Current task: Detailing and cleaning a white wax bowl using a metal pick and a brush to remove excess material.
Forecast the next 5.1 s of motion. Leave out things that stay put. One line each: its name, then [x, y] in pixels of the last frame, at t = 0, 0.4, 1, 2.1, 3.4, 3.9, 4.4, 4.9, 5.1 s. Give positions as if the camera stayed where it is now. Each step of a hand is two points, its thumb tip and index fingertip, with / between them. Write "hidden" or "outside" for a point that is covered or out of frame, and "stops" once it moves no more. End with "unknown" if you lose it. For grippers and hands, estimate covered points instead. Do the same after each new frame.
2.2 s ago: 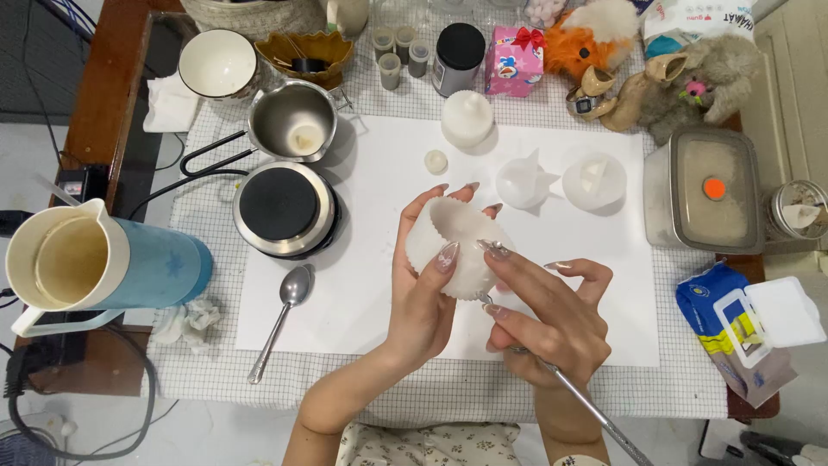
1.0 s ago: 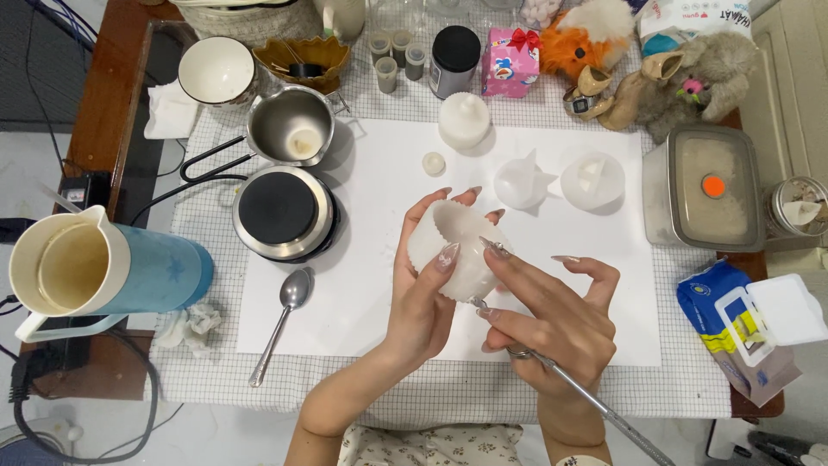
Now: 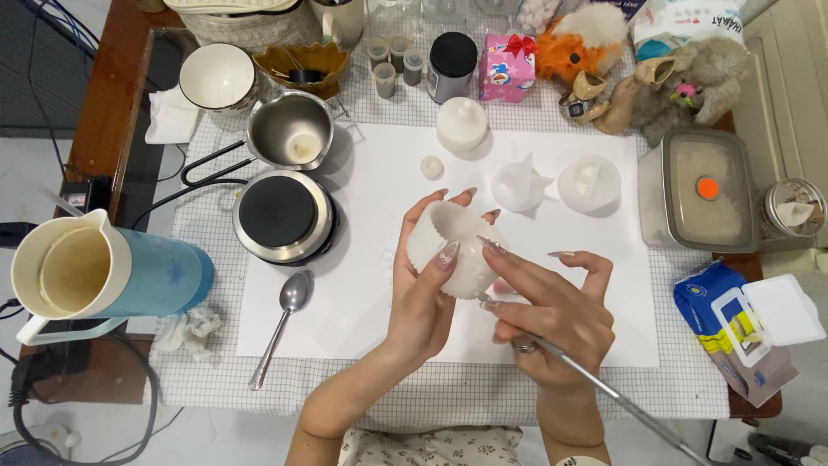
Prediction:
long metal pick: [595, 381] [566, 392] [653, 344] [657, 341] [654, 299] [578, 372] [573, 374] [647, 308] [607, 348]
left hand: [453, 250]/[445, 199] [449, 256]/[435, 200] [465, 251]/[455, 201] [466, 252]/[457, 203] [454, 248]/[449, 201] [434, 238]/[425, 192] [454, 247]/[437, 200] [453, 241]/[450, 200] [441, 236]/[437, 193]
right hand: [500, 325]/[496, 314] [511, 318]/[482, 317] [525, 313]/[524, 297] [545, 292]/[542, 293] [551, 281]/[546, 273] [482, 283]/[475, 297] [477, 296]/[486, 298] [536, 288]/[528, 281] [480, 308]/[484, 298]

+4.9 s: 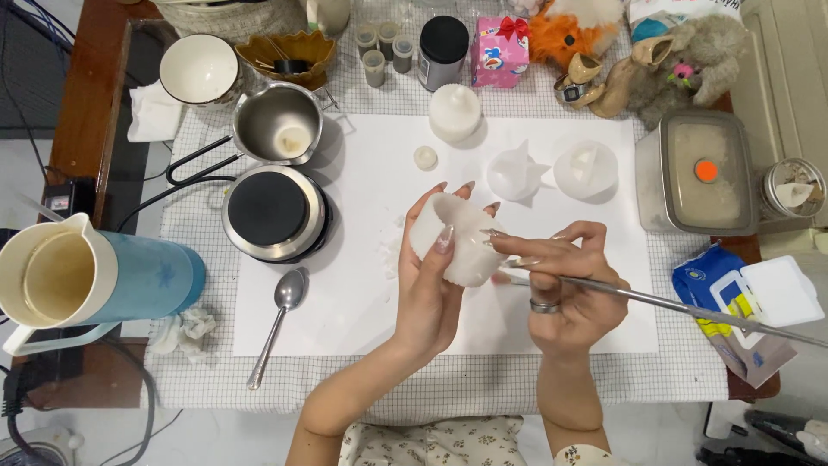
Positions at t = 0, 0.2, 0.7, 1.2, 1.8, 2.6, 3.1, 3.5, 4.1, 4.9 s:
white ribbed wax bowl: [458, 239] [446, 234] [450, 238] [463, 241] [441, 236] [448, 224] [428, 228] [443, 232] [458, 236] [439, 227]
long metal pick: [649, 299] [609, 341] [571, 368] [604, 340] [562, 370] [628, 225] [547, 364] [543, 368] [578, 323] [570, 364]
left hand: [448, 234]/[443, 191] [435, 230]/[430, 184] [443, 240]/[430, 193] [460, 245]/[446, 191] [433, 235]/[418, 189] [439, 221]/[427, 181] [416, 228]/[406, 181] [435, 230]/[422, 186] [459, 238]/[433, 188] [428, 229]/[414, 185]
right hand: [534, 281]/[526, 273] [477, 304]/[481, 292] [473, 284]/[481, 287] [508, 276]/[511, 278] [462, 290]/[469, 294] [529, 241]/[513, 245] [447, 288]/[455, 283] [468, 272]/[469, 280] [502, 238]/[499, 261] [458, 273]/[463, 280]

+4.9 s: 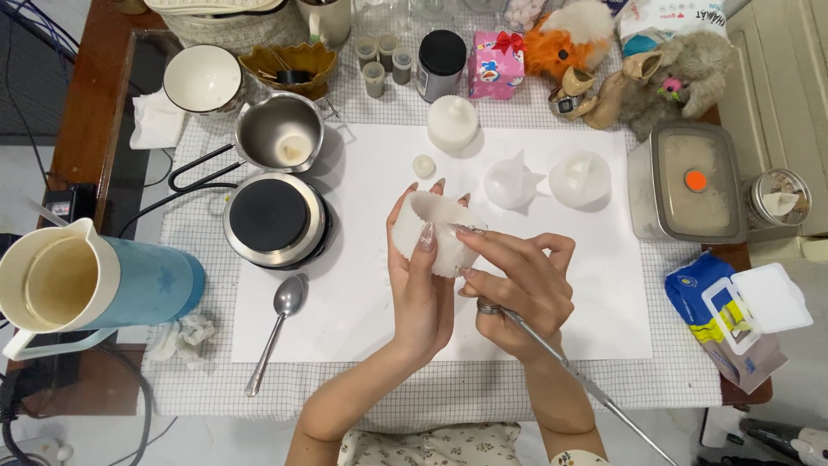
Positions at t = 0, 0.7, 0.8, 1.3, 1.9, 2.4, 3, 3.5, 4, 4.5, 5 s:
white ribbed wax bowl: [439, 233] [459, 238] [461, 240] [449, 239] [444, 237] [445, 237] [449, 235] [430, 236] [356, 242] [335, 283] [305, 326]
long metal pick: [567, 365] [560, 317] [632, 300] [619, 313] [603, 315] [599, 331] [593, 346] [607, 347] [484, 363] [444, 381] [445, 376]
left hand: [428, 235]/[414, 192] [455, 240]/[437, 197] [450, 239]/[439, 197] [433, 239]/[427, 196] [439, 236]/[421, 193] [436, 236]/[420, 197] [445, 238]/[426, 194] [366, 220]/[402, 185] [270, 271]/[316, 180] [261, 331]/[288, 221] [250, 401]/[281, 278]
right hand: [457, 277]/[462, 284] [498, 240]/[491, 260] [523, 250]/[516, 254] [482, 289]/[484, 285] [467, 274]/[477, 281] [468, 270]/[479, 285] [478, 262]/[485, 278] [508, 342]/[492, 306] [450, 332]/[454, 330] [445, 391]/[434, 386] [453, 377]/[440, 388]

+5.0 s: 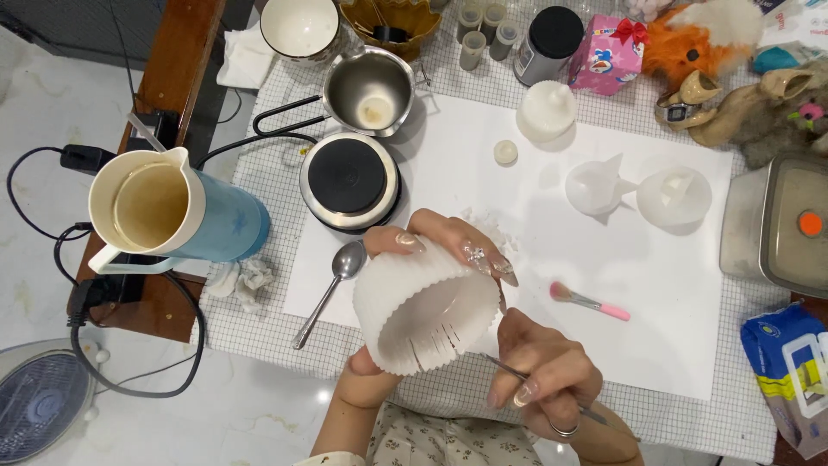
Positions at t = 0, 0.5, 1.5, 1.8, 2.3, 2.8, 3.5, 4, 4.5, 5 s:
white ribbed wax bowl: [427, 308] [430, 336] [441, 372] [439, 361] [463, 213] [496, 202] [573, 254] [611, 253] [639, 228] [617, 255]
long metal pick: [537, 384] [532, 382] [531, 377] [534, 379] [579, 355] [628, 301] [601, 293] [638, 288] [668, 244] [701, 276]
left hand: [360, 374]/[410, 252] [374, 395]/[428, 291] [399, 427]/[454, 346] [397, 413]/[452, 330] [407, 208]/[453, 174] [454, 186]/[479, 157] [611, 441]/[621, 414] unknown
right hand: [546, 387]/[530, 396] [537, 384]/[496, 383] [519, 334]/[507, 318] [536, 366]/[503, 377] [528, 305]/[502, 324] [572, 276]/[578, 219] [621, 246]/[587, 208] [672, 239]/[635, 192] [704, 209]/[665, 170] [708, 286]/[679, 173]

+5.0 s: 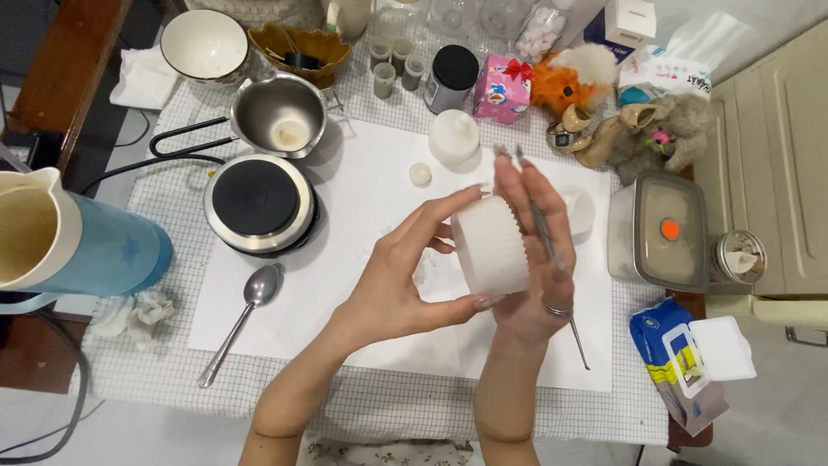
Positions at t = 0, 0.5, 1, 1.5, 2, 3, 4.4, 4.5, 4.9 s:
white ribbed wax bowl: [489, 246] [409, 211] [434, 236] [423, 227] [434, 245] [446, 256] [440, 258] [437, 254] [422, 242]
long metal pick: [552, 259] [615, 350] [600, 358] [592, 360] [586, 367] [586, 366] [619, 329] [614, 326] [577, 351]
left hand: [484, 301]/[472, 193] [394, 244]/[410, 163] [416, 260]/[426, 163] [427, 254]/[403, 155] [442, 275]/[415, 168] [463, 273]/[442, 179] [458, 264]/[440, 172] [452, 260]/[437, 169] [434, 244]/[418, 155]
right hand: [552, 264]/[534, 175] [603, 356]/[555, 305] [526, 332]/[532, 319] [513, 323]/[517, 315] [510, 336]/[516, 319] [505, 320]/[510, 312] [522, 277]/[524, 285] [519, 279]/[524, 283] [478, 303]/[470, 302]

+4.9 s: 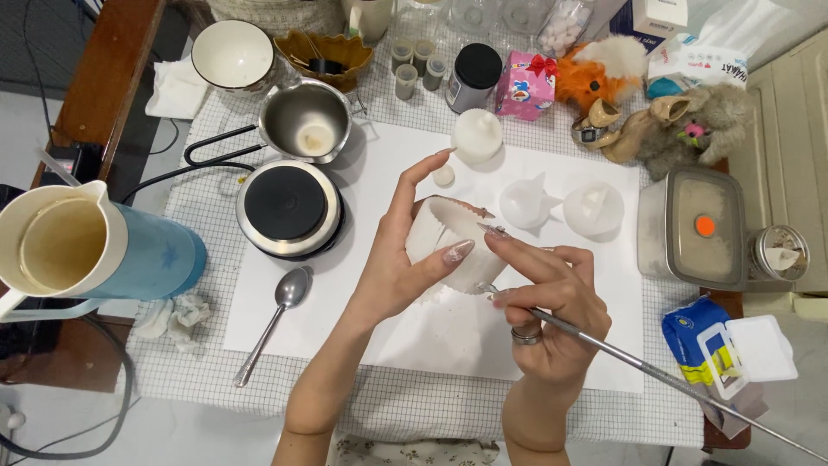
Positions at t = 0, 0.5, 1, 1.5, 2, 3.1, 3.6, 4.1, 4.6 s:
white ribbed wax bowl: [455, 245] [464, 252] [463, 248] [454, 242] [476, 257] [464, 236] [469, 232] [451, 223] [468, 230]
long metal pick: [621, 355] [609, 374] [654, 342] [616, 370] [633, 361] [591, 378] [671, 327] [608, 356] [603, 360]
left hand: [469, 247]/[449, 156] [486, 259]/[455, 165] [471, 243]/[456, 159] [466, 247]/[439, 151] [491, 263]/[466, 171] [478, 245]/[450, 157] [467, 231]/[448, 149] [457, 227]/[426, 138] [482, 242]/[450, 154]
right hand: [516, 306]/[505, 303] [536, 285]/[528, 296] [532, 292]/[530, 297] [509, 301]/[504, 307] [545, 311]/[550, 295] [527, 280]/[505, 293] [544, 284]/[535, 272] [481, 288]/[482, 283] [513, 264]/[515, 271]

